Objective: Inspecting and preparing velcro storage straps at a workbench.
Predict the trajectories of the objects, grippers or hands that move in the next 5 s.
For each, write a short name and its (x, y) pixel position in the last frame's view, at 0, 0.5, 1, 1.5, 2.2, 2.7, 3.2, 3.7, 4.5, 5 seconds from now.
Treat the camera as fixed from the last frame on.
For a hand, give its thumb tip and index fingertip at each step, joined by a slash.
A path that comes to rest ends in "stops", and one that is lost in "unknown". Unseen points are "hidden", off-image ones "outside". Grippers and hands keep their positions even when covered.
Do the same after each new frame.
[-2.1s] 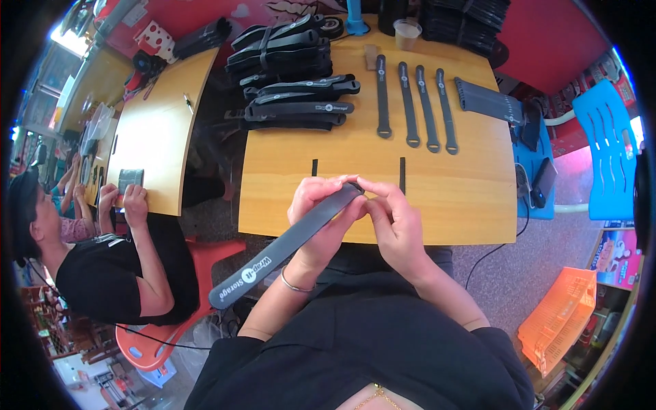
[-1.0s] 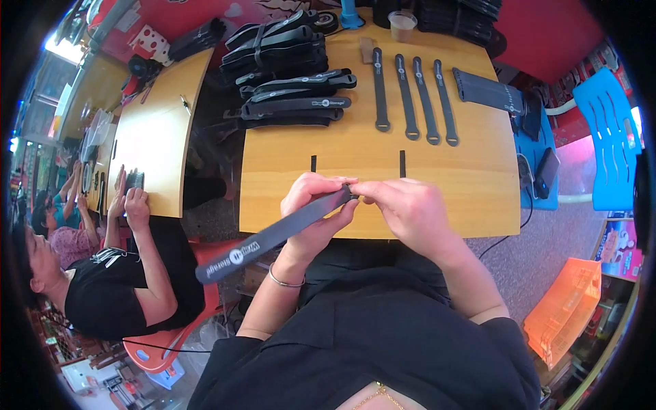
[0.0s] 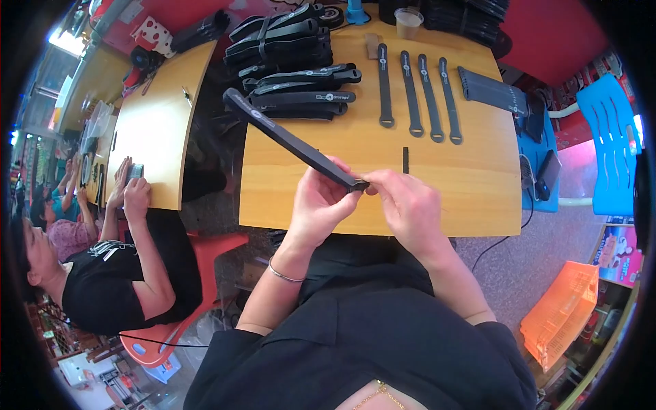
stack of gray velcro straps: (295, 145) (310, 145) (340, 150) (349, 149) (375, 172) (344, 157) (336, 188) (349, 154) (394, 214) (396, 228)
gray velcro strap: hidden hidden hidden hidden (399, 197) hidden hidden hidden (449, 197) (502, 190)
left hand: (359, 189)/(344, 162) (353, 194)/(353, 165) (362, 204)/(370, 170) (370, 198)/(374, 185) (365, 246)/(349, 246) (362, 241)/(376, 191) (359, 244)/(376, 189) (353, 223)/(370, 182) (352, 257)/(377, 248) (338, 264)/(362, 264)
right hand: (381, 186)/(372, 176) (384, 206)/(376, 194) (363, 220)/(365, 203) (377, 201)/(378, 198) (409, 166)/(409, 165) (366, 225)/(370, 217) (367, 230)/(365, 223) (363, 228)/(360, 221) (482, 169)/(483, 170) (558, 162)/(555, 165)

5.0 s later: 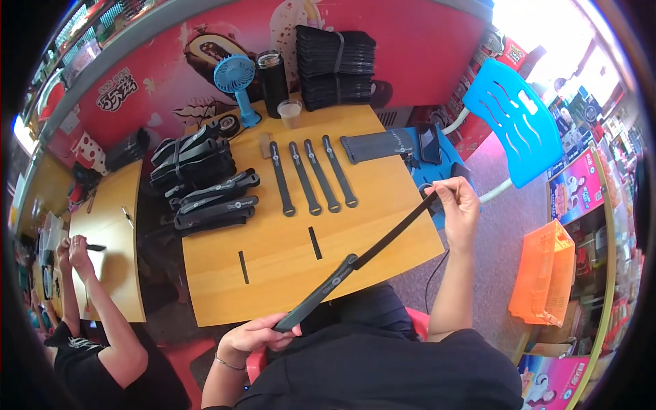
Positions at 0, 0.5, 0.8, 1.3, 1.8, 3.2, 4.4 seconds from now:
stack of gray velcro straps: (320, 294) (258, 268) (226, 245) (232, 246) (227, 247) (219, 293) (239, 323)
gray velcro strap: (396, 231) (454, 168) (403, 185) (398, 190) stops
left hand: (284, 336)/(303, 330) (245, 316)/(263, 312) (224, 281)/(249, 273) (237, 266)/(256, 250) (263, 266)/(257, 241) (284, 277)/(268, 259) (292, 283)/(273, 265)
right hand: (439, 182)/(439, 185) (503, 172)/(500, 173) (418, 207)/(421, 201) (386, 217)/(392, 206) (315, 273)/(297, 251) (298, 282)/(283, 268) (297, 282)/(284, 269)

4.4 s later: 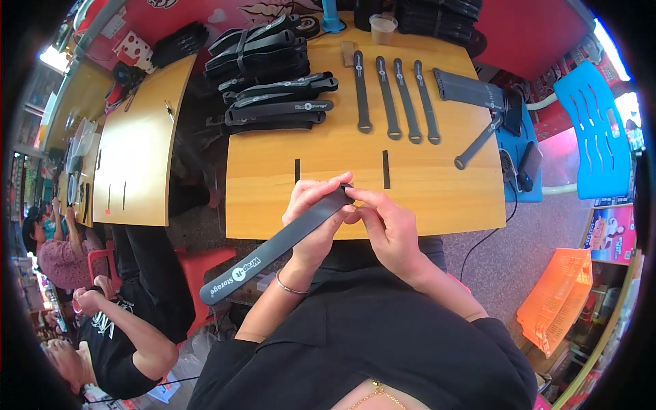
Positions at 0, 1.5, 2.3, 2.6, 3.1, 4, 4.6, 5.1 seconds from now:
stack of gray velcro straps: (279, 244) (292, 262) (273, 160) (287, 145) (305, 147) (295, 150) (307, 156) (324, 166)
left hand: (357, 207)/(341, 180) (356, 204)/(342, 191) (351, 190)/(334, 154) (353, 191)/(332, 151) (349, 202)/(343, 170) (360, 200)/(353, 199) (363, 211)/(356, 208) (354, 216)/(359, 179)
right hand: (362, 208)/(353, 189) (362, 204)/(355, 183) (359, 196)/(356, 186) (363, 193)/(358, 186) (366, 207)/(360, 197) (366, 200)/(361, 193) (373, 190)/(370, 189) (360, 220)/(358, 214)

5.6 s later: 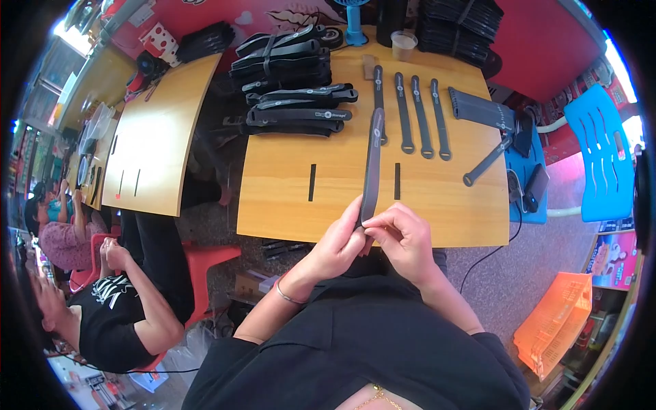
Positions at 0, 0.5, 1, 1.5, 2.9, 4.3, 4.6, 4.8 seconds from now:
stack of gray velcro straps: (373, 170) (387, 219) (361, 175) (407, 217) (341, 168) (290, 202) (293, 229) (294, 234)
gray velcro strap: hidden (414, 223) (421, 225) (428, 226) (493, 196) (487, 197) stops
left hand: (363, 228)/(372, 191) (348, 261)/(373, 237) (370, 208)/(380, 203) (385, 244)/(383, 258) (344, 187)/(365, 188) (366, 205)/(355, 187) stops
right hand: (370, 228)/(372, 224) (436, 203)/(439, 200) (376, 256)/(372, 242) (438, 214)/(438, 209) (468, 223)/(483, 205) (384, 218)/(380, 197) (386, 214)/(377, 193) (378, 211)/(374, 190)

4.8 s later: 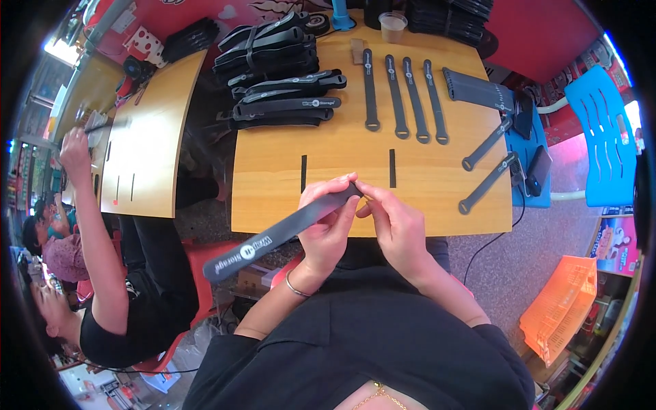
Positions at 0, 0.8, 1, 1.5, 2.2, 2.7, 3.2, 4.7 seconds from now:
stack of gray velcro straps: (284, 231) (274, 195) (287, 166) (308, 127) (392, 114) (387, 128) (388, 149) (275, 202)
left hand: (359, 197)/(348, 180) (359, 204)/(327, 149) (359, 205)/(329, 146) (358, 188)/(352, 175) (357, 182)/(363, 158) (346, 184)/(354, 172) (371, 216)/(372, 168) (364, 202)/(349, 170)
right hand: (371, 203)/(365, 180) (370, 206)/(364, 193) (371, 208)/(363, 198) (370, 196)/(363, 186) (373, 193)/(366, 182) (368, 194)/(362, 186) (385, 203)/(374, 194) (374, 203)/(371, 187)

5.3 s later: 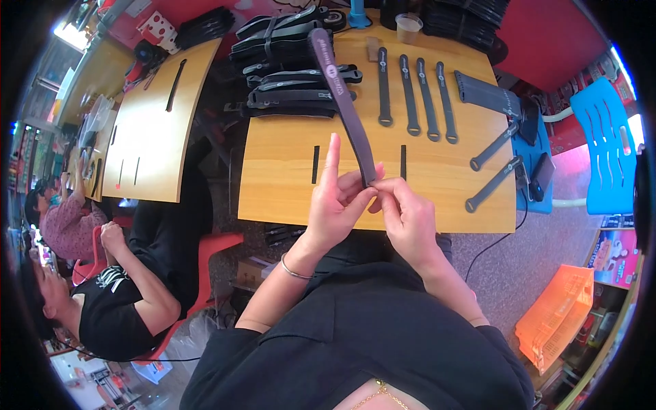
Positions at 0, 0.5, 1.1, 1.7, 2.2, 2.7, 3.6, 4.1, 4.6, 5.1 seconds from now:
stack of gray velcro straps: (346, 111) (319, 117) (326, 115) (339, 117) (349, 113) (386, 127) (345, 144) (386, 167) (344, 168) (316, 225)
gray velcro strap: hidden hidden hidden hidden hidden hidden hidden (399, 194) (344, 176) (398, 159)
left hand: (374, 188)/(332, 134) (367, 188)/(355, 173) (367, 185)/(349, 151) (366, 184)/(350, 144) (363, 188)/(358, 155) (348, 196)/(365, 170) (373, 204)/(379, 171) (364, 231)/(374, 224) (361, 203)/(371, 179) (290, 262)/(297, 265)
right hand: (382, 191)/(379, 184) (377, 187)/(373, 180) (374, 188)/(373, 181) (377, 189)/(374, 178) (378, 191)/(375, 184) (385, 202)/(376, 196) (382, 199)/(380, 190) (412, 176)/(410, 174) (357, 230)/(353, 218) (447, 108)/(443, 102)

